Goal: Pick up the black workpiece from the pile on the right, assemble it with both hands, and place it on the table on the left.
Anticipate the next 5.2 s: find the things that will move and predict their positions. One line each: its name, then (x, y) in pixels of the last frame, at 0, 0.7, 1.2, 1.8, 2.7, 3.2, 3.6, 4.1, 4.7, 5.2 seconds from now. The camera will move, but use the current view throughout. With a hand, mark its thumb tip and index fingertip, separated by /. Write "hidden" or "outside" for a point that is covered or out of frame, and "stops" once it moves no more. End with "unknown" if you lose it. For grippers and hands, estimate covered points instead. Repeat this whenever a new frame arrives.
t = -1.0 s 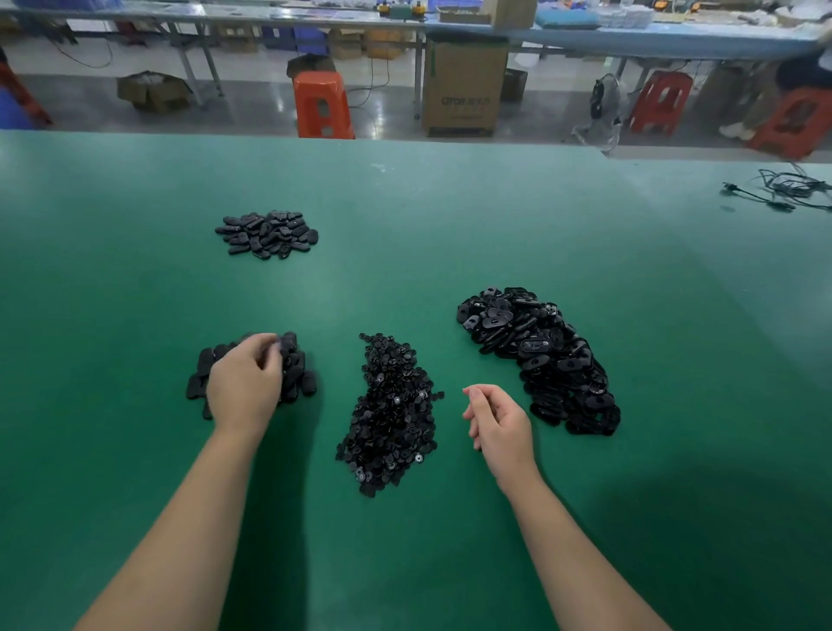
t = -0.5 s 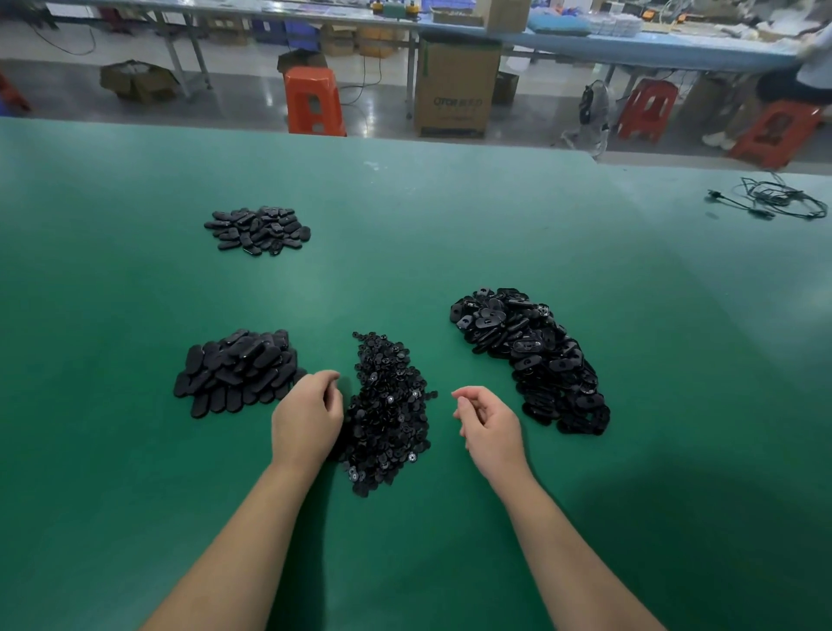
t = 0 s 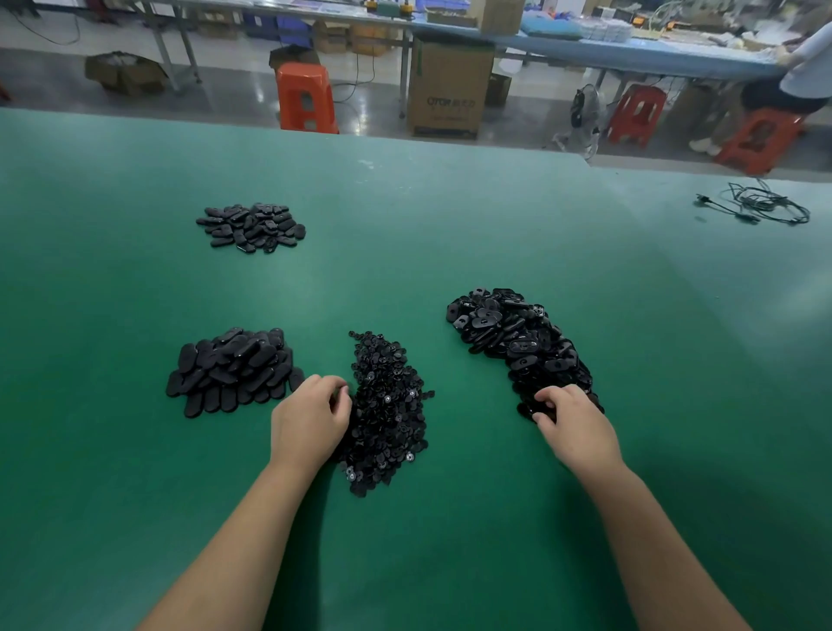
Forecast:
black oval plastic workpiece: hidden (520, 378) (466, 392) (464, 395) (465, 392) (462, 395) (467, 396) (469, 397) (473, 395) (408, 374)
left hand: (339, 391)/(343, 390) (348, 392)/(353, 391) (342, 385)/(339, 392) (378, 369)/(380, 359) (456, 393)/(459, 393) (464, 400)/(455, 388) (461, 397)/(458, 397) (462, 397)/(457, 401) (462, 399)/(465, 393) (407, 379)/(403, 366)
right hand: (539, 408)/(539, 396) (528, 389)/(522, 375) (462, 405)/(469, 378) (470, 400)/(463, 392) (470, 404)/(459, 394) (472, 404)/(463, 399) (471, 400)/(465, 403) (471, 400)/(464, 400) (473, 398)/(469, 398) (476, 398)/(467, 390)

